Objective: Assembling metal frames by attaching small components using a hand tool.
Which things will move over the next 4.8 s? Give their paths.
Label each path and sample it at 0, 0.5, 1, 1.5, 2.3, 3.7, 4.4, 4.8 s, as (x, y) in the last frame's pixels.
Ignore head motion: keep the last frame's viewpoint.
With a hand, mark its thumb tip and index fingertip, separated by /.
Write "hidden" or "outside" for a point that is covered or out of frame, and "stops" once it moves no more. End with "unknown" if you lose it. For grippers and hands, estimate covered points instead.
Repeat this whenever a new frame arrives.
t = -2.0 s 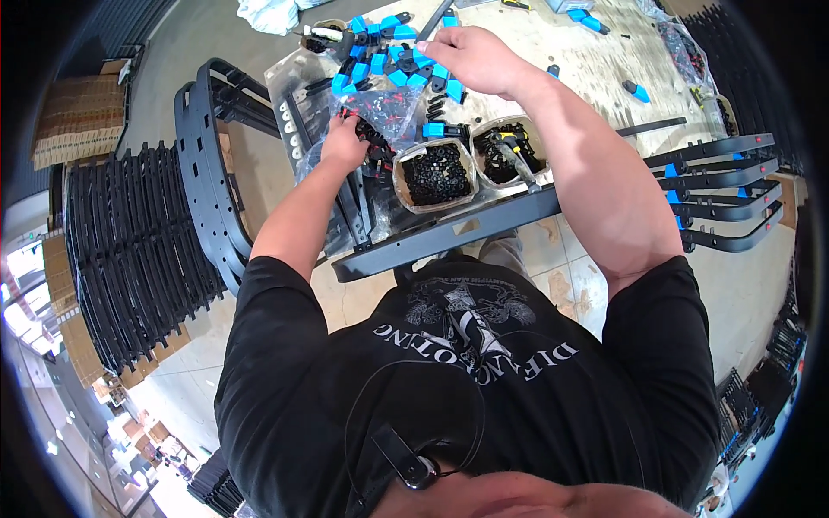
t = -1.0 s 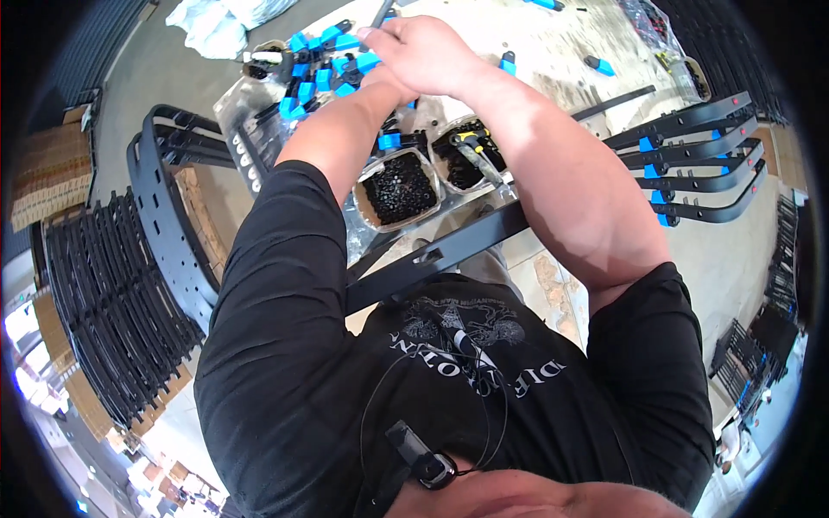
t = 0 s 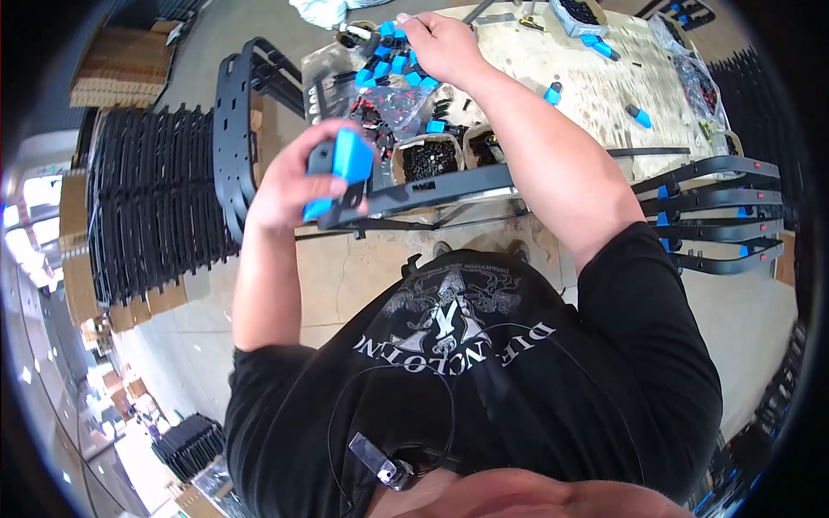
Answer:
blue and black plastic latch: (350, 158) (430, 252) (515, 214) (564, 240) (587, 238) (574, 227) (572, 211) (570, 205)
blue and black plastic latch: (319, 201) (440, 280) (507, 253) (526, 268) hidden (558, 263) (556, 243) (552, 239)
small black bolts and nuts: hidden hidden (574, 261) (584, 254) (600, 243) (592, 246) (590, 208) (592, 201)
left hand: (347, 190)/(364, 133) (434, 242)/(435, 246) (528, 218)/(521, 208) (558, 251)/(553, 234) (591, 253)/(591, 239) (580, 242)/(578, 226) (580, 217)/(573, 210) (575, 216)/(567, 204)
right hand: (400, 22)/(410, 38) (607, 117)/(590, 177) (565, 240)/(567, 257) (565, 238)/(569, 258) (614, 211)/(589, 228) (590, 230)/(583, 228) (588, 190)/(583, 190) (589, 186)/(583, 188)

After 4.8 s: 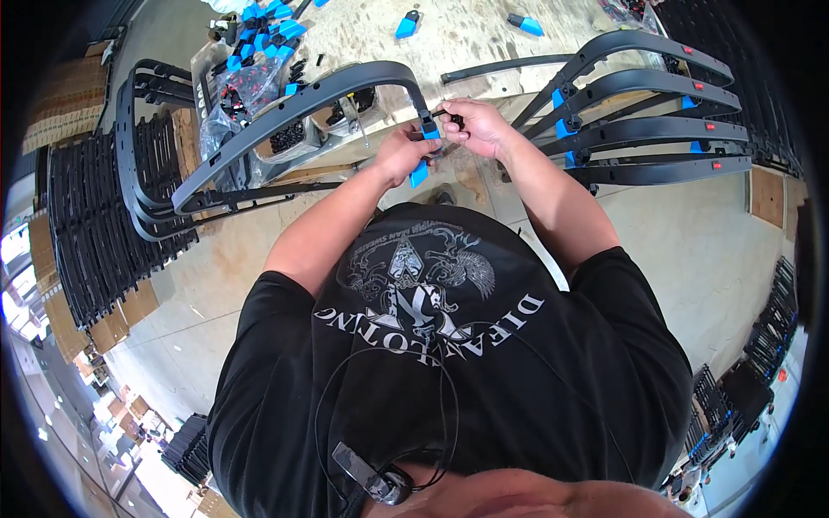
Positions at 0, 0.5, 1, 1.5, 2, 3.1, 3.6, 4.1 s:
blue and black plastic latch: (418, 172) (414, 175) hidden hidden hidden (403, 165) hidden hidden
small black bolts and nuts: (456, 122) (454, 129) (449, 138) (444, 152) (448, 155) hidden hidden hidden
left hand: (439, 142)/(434, 132) (435, 139)/(433, 131) (421, 149)/(414, 140) (429, 154)/(431, 145) (426, 147)/(429, 136) (412, 117)/(413, 133) (415, 125)/(411, 125) (416, 130)/(410, 125)
right hand: (447, 107)/(441, 110) (437, 109)/(443, 120) (463, 96)/(432, 130) (443, 117)/(417, 138) (434, 140)/(431, 145) (432, 121)/(441, 118) stops

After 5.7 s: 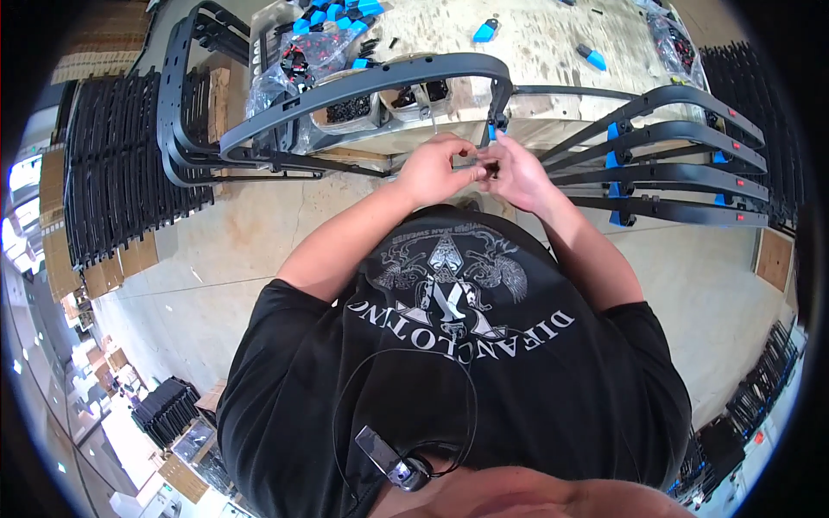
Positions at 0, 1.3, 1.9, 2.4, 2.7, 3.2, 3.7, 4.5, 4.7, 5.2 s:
blue and black plastic latch: hidden (295, 199) (294, 187) (296, 187) (292, 186) (290, 185) (283, 176) stops
small black bolts and nuts: (492, 170) hidden hidden hidden hidden hidden (313, 181) hidden hidden hidden
left hand: (478, 176)/(469, 159) (277, 183)/(283, 180) (285, 174)/(289, 171) (286, 173)/(291, 170) (283, 174)/(290, 172) (278, 164)/(282, 176) (281, 188)/(281, 180) (282, 197)/(284, 189) (276, 178)/(279, 174) (283, 173)/(285, 179)
right hand: (493, 136)/(480, 154) (295, 198)/(303, 199) (300, 189)/(303, 182) (305, 185)/(307, 182) (301, 184)/(302, 178) (297, 184)/(298, 178) (308, 162)/(306, 174) (286, 192)/(286, 194) (296, 173)/(298, 171) (293, 162)/(299, 171)

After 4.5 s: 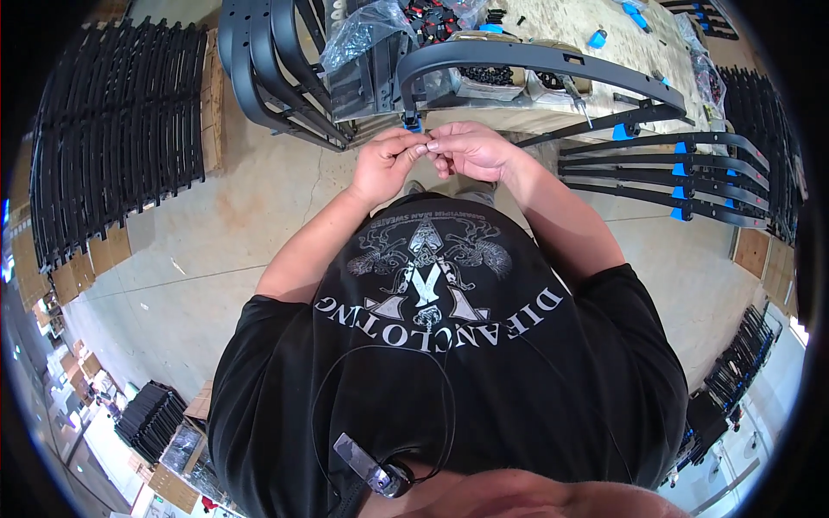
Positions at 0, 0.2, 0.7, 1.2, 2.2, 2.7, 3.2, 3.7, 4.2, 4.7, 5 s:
metal ratchet wrench: (574, 93) (574, 93) (574, 93) (574, 93) (574, 93) (555, 112) (532, 135) (439, 172) (467, 151) (478, 155) (478, 160)
yellow and black T-handle hex key: hidden hidden hidden hidden hidden hidden (527, 111) (446, 160) (374, 133) (372, 123) (374, 121)
left hand: (424, 150)/(427, 141) (407, 125)/(403, 121) (409, 121)/(398, 130) (403, 123)/(395, 130) (403, 123)/(394, 129) (403, 120)/(393, 130) (410, 135)/(391, 143) (421, 148)/(422, 152) (368, 129)/(368, 122) (381, 116)/(374, 112) (380, 114)/(374, 113)
right hand: (433, 145)/(426, 148) (426, 125)/(424, 123) (420, 111)/(422, 124) (416, 108)/(416, 128) (416, 102)/(414, 114) (563, 83)/(572, 82) (535, 148)/(544, 145) (464, 184)/(453, 155) (464, 175)/(463, 153) (471, 171)/(474, 166) (473, 175)/(475, 171)

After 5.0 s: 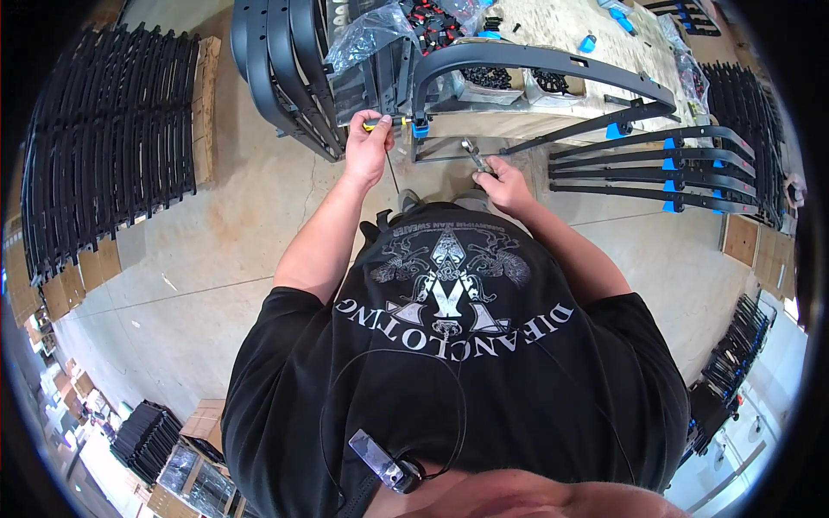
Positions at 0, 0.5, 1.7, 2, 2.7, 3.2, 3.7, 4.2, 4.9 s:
metal ratchet wrench: (481, 162) (477, 168) (430, 141) (430, 160) (431, 165) (427, 171) (428, 143) (435, 164) (431, 169)
right hand: (476, 177)/(477, 173) (471, 179)/(482, 178) (418, 124)/(421, 138) (416, 140)/(413, 150) (418, 144)/(417, 161) (420, 142)/(424, 144) (420, 146)/(427, 141) (418, 147)/(417, 163) (419, 157)/(424, 168)

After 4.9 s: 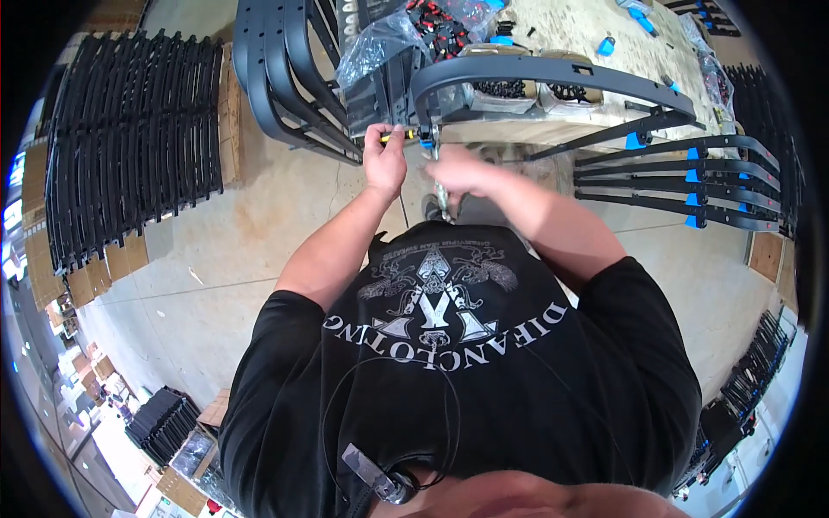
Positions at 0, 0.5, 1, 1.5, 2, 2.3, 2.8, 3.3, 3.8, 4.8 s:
metal ratchet wrench: (440, 181) (437, 185) (441, 178) (439, 166) (438, 165) (489, 161) (549, 163) (628, 202) (619, 147) (610, 170)
yellow and black T-handle hex key: (392, 137) (386, 140) (392, 136) (388, 138) (389, 141) (390, 139) (383, 165) (630, 155) (643, 160) (638, 143)
left hand: (398, 126)/(395, 129) (392, 133)/(387, 136) (399, 129)/(393, 131) (406, 145)/(376, 131) (414, 155)/(409, 160) (415, 139)/(407, 142) (395, 168)/(390, 170) (623, 175)/(624, 169) (630, 155)/(624, 160) (618, 159)/(609, 157)
right hand: (429, 169)/(435, 179) (423, 172)/(431, 180) (423, 176)/(435, 177) (426, 187)/(438, 175) (426, 182)/(436, 175) (480, 158)/(479, 157) (542, 167)/(539, 170) (626, 165)/(605, 171) (639, 163)/(627, 151) (643, 131)/(631, 137)

